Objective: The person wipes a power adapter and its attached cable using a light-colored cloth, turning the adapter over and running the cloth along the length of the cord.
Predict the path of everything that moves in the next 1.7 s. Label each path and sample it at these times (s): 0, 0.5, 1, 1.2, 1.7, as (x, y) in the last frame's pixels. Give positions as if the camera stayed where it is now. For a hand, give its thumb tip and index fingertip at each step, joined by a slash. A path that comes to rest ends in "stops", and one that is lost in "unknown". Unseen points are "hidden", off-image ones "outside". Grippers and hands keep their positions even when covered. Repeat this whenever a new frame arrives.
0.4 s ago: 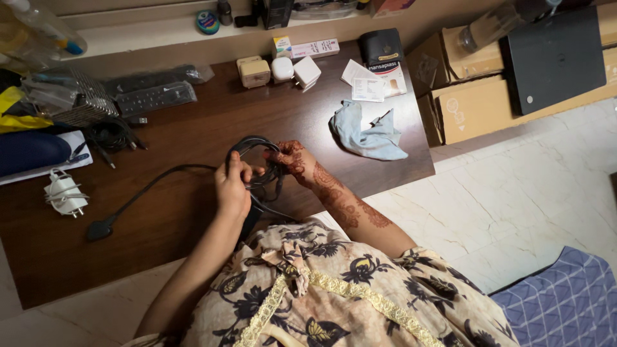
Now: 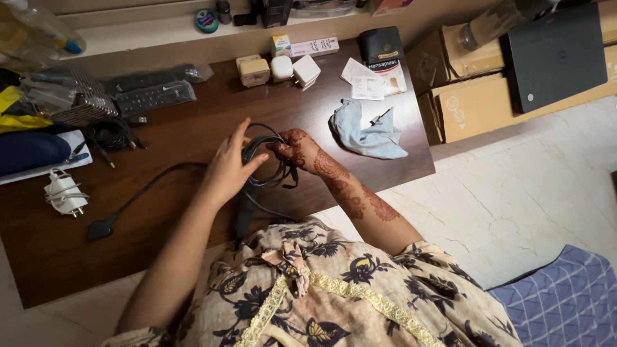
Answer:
left hand: (265, 156)/(244, 117) (262, 150)/(263, 123) (248, 147)/(257, 134) (243, 152)/(253, 138) (250, 151)/(258, 132)
right hand: (271, 146)/(274, 154) (270, 147)/(271, 150) (304, 131)/(299, 123) (318, 115)/(316, 114) (314, 110)/(317, 102)

